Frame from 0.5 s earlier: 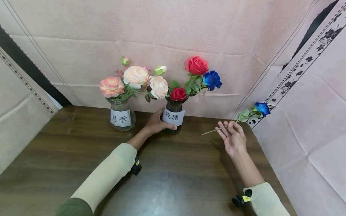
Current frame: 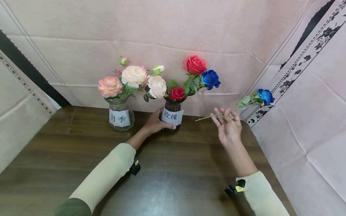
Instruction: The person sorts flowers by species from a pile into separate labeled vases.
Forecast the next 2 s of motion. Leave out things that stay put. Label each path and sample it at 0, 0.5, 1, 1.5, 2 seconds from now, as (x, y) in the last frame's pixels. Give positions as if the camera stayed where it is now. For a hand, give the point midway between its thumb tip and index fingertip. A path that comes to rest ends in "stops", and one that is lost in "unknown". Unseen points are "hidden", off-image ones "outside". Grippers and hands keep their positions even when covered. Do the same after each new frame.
blue rose with long stem: (248, 103) (245, 95) (242, 89) (241, 85) (233, 79)
right hand: (227, 109) (222, 101) (217, 94) (214, 90) (204, 88)

